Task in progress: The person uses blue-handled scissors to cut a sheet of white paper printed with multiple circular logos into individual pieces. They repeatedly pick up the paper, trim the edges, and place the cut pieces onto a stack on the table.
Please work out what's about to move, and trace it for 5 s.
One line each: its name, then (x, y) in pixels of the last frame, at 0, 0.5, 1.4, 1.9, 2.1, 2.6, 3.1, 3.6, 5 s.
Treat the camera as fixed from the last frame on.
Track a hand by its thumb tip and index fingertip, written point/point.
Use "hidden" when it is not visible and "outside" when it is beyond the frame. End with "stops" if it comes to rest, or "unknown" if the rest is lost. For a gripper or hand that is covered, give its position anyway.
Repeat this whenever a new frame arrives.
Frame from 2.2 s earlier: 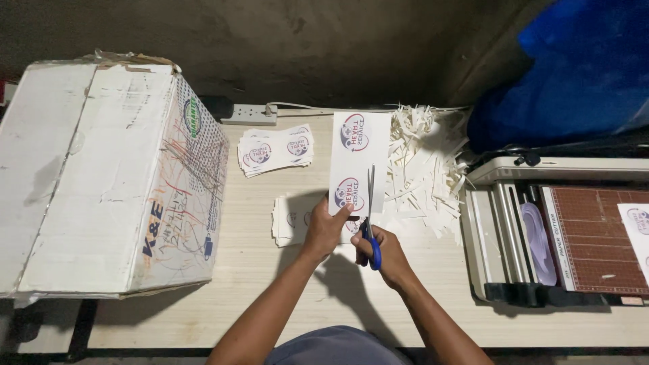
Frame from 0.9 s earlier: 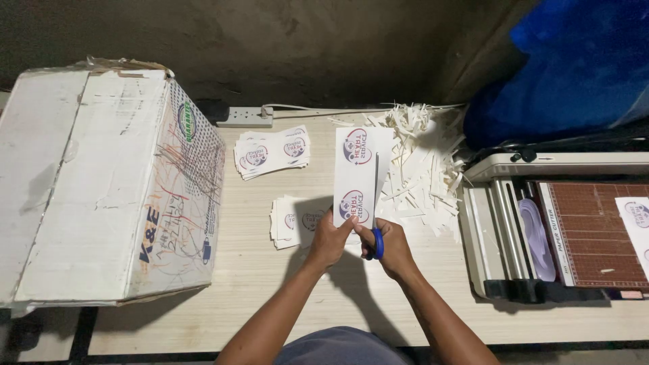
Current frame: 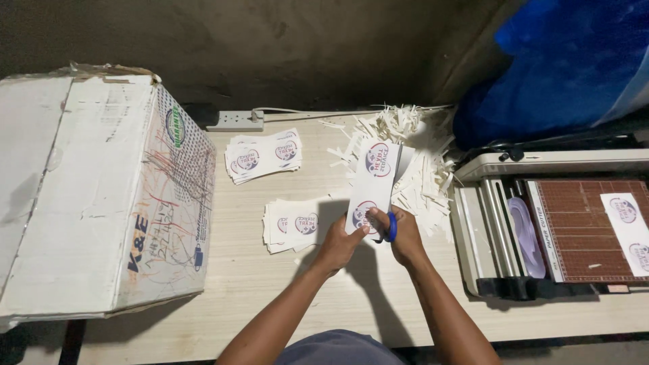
blue-handled scissors: (390, 204) (420, 189) (381, 211) (390, 194) (366, 226) (348, 238) (348, 237) (348, 235) (354, 227)
white paper sheet with two circular logos: (372, 189) (379, 207) (345, 232) (342, 186) (322, 165) (320, 156) (321, 155) (324, 154) (337, 167)
left hand: (366, 227)/(368, 217) (362, 240)/(359, 229) (338, 207)/(340, 201) (338, 221)/(342, 226) (323, 199)/(327, 205) (323, 192)/(329, 200) (324, 191)/(329, 198) (326, 191)/(331, 199) (335, 203)/(338, 215)
right hand: (371, 210)/(369, 216) (402, 196)/(398, 200) (362, 227)/(367, 225) (369, 206)/(373, 205) (351, 240)/(354, 241) (333, 256)/(339, 259) (333, 255)/(339, 258) (333, 252)/(340, 258) (338, 240)/(345, 248)

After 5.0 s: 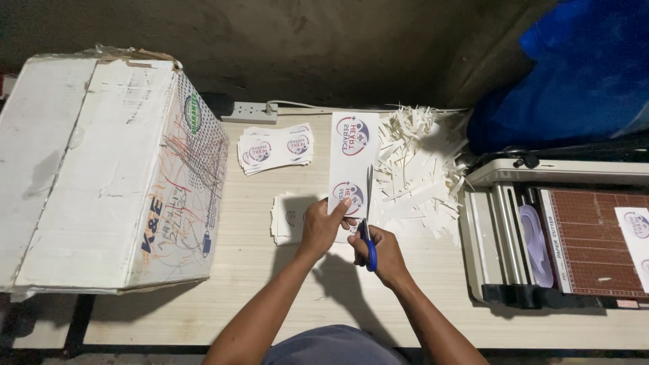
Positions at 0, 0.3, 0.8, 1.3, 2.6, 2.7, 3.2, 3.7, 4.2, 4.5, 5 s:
blue-handled scissors: (366, 225) (367, 226) (374, 216) (376, 215) (397, 201) (410, 193) (430, 202) (396, 216) (388, 226) stops
white paper sheet with two circular logos: (353, 164) (353, 166) (356, 174) (356, 176) (373, 193) (379, 202) (366, 209) (334, 210) (283, 156) stops
left hand: (349, 200)/(351, 212) (349, 201)/(351, 212) (355, 208)/(351, 221) (355, 210)/(354, 219) (367, 223)/(363, 220) (364, 230)/(363, 224) (332, 219)/(331, 221) (301, 212)/(303, 211) (255, 157)/(255, 157) (253, 156)/(249, 155) (321, 264)/(311, 251)
right hand: (349, 238)/(356, 245) (349, 237)/(357, 247) (354, 225)/(355, 230) (356, 224)/(359, 231) (378, 209)/(376, 213) (389, 202)/(389, 206) (405, 212)/(409, 210) (378, 226)/(381, 229) (374, 240)/(388, 245) (379, 240)/(389, 245) (379, 244)/(392, 250)

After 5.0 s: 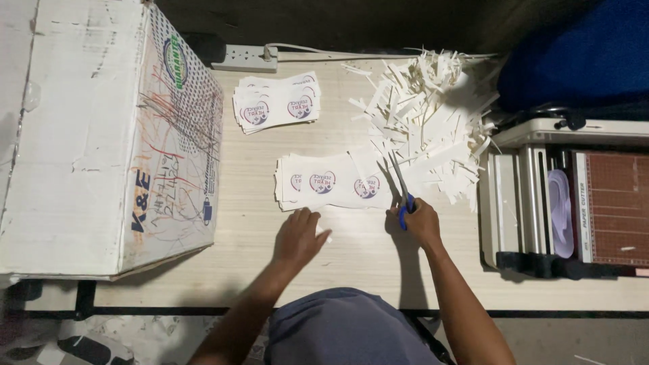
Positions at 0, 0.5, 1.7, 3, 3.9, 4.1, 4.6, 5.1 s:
blue-handled scissors: (404, 193) (402, 190) (418, 188) (413, 186) (413, 188) (421, 190) (407, 183) (390, 187)
white paper sheet with two circular logos: (344, 182) (344, 182) (344, 182) (344, 182) (364, 151) (360, 153) (341, 168) (309, 164)
thin white paper scrap: (324, 234) (317, 219) hidden hidden hidden hidden hidden hidden
left hand: (328, 233)/(318, 218) (320, 222)/(321, 217) (368, 187)/(362, 176) (361, 187)/(358, 163) (354, 140)/(349, 137) (342, 150)/(338, 146) (343, 190)/(341, 179) (345, 178)/(342, 169)
right hand: (391, 209)/(405, 214) (391, 208)/(405, 212) (402, 202)/(409, 205) (399, 202)/(408, 208) (398, 205)/(407, 211) (405, 195)/(400, 199) (384, 199)/(388, 198) (369, 203)/(372, 199)

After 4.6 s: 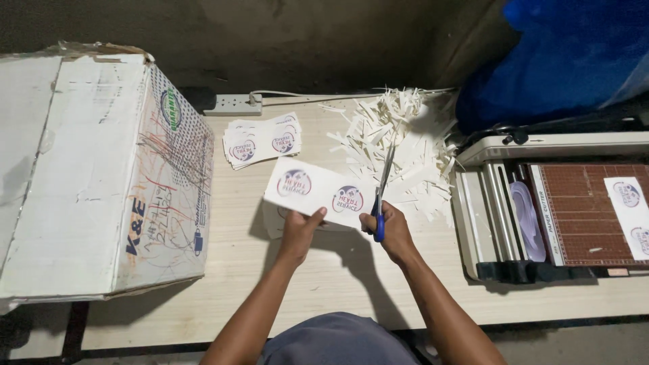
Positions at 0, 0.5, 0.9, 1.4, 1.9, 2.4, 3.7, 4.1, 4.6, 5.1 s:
blue-handled scissors: (379, 200) (364, 204) (340, 227) (346, 223) (353, 222) (373, 209) (404, 182) (405, 187) (397, 194) (355, 221)
white paper sheet with two circular logos: (320, 192) (291, 189) (278, 180) (287, 180) (296, 175) (325, 176) (340, 220) (339, 213) (329, 198) (283, 180)
left hand: (323, 210)/(322, 202) (324, 199)/(322, 192) (317, 186)/(312, 179) (326, 187)/(325, 184) (336, 185)/(333, 184) (359, 192)/(356, 186) (341, 206)/(345, 201) (317, 189)/(327, 175) (346, 219)/(346, 208) (317, 185)/(313, 178)
right hand: (361, 215)/(365, 215) (347, 219)/(350, 217) (327, 249)/(331, 248) (330, 242)/(335, 246) (337, 237)/(344, 246) (356, 223)/(360, 228) (384, 192)/(382, 188) (379, 200)/(383, 199) (373, 201)/(373, 202) (341, 237)/(343, 238)

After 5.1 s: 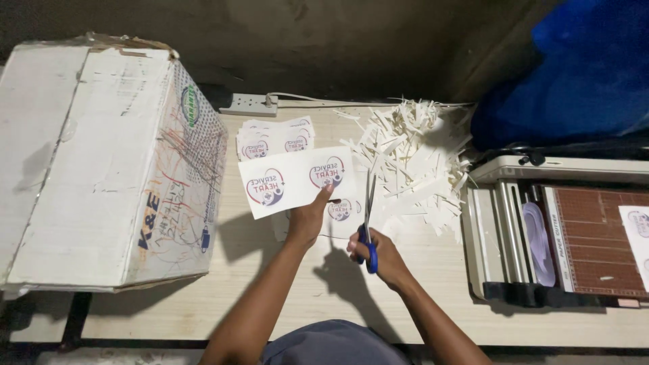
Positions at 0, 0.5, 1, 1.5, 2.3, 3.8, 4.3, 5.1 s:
blue-handled scissors: (366, 227) (359, 230) (359, 229) (368, 224) (379, 223) (360, 239) (360, 231) (364, 230)
white paper sheet with two circular logos: (297, 180) (306, 178) (307, 179) (321, 189) (333, 187) (337, 143) (340, 141) (348, 143)
left hand: (331, 188)/(326, 181) (338, 186)/(336, 179) (338, 187)/(336, 180) (351, 201)/(350, 198) (361, 200)/(359, 198) (341, 184)/(339, 177) (345, 184)/(341, 178) (348, 184)/(346, 176)
right hand: (351, 241)/(352, 243) (344, 246)/(347, 251) (343, 246)/(351, 254) (351, 237)/(357, 245) (362, 234)/(369, 243) (346, 256)/(349, 257) (345, 247)/(349, 251) (347, 242)/(355, 251)

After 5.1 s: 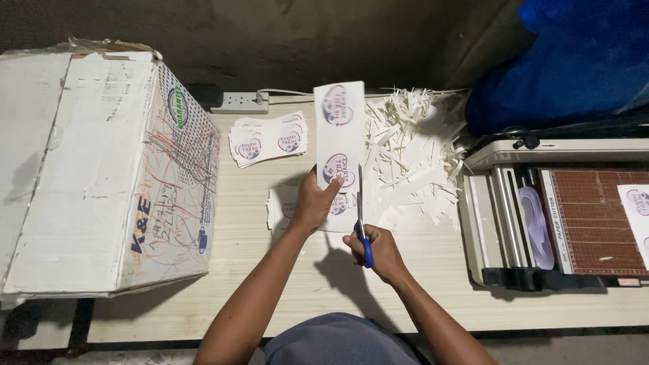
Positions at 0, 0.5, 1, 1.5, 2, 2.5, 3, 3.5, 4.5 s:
blue-handled scissors: (361, 223) (366, 213) (368, 209) (374, 204) (379, 198) (379, 200) (385, 196) (425, 174) (391, 185)
white paper sheet with two circular logos: (340, 137) (348, 150) (351, 152) (355, 160) (359, 169) (359, 172) (363, 182) (372, 198) (359, 197)
left hand: (342, 178)/(340, 170) (350, 189)/(347, 182) (351, 193)/(348, 187) (356, 200)/(353, 191) (360, 207)/(356, 199) (359, 211)/(357, 202) (363, 219)/(361, 209) (349, 221)/(344, 203) (363, 223)/(361, 208)
right hand: (344, 236)/(352, 245) (348, 227)/(355, 234) (350, 224)/(357, 232) (355, 213)/(363, 225) (358, 207)/(358, 215) (359, 208)/(359, 215) (363, 204)/(361, 207) (398, 184)/(402, 183) (370, 196)/(372, 196)

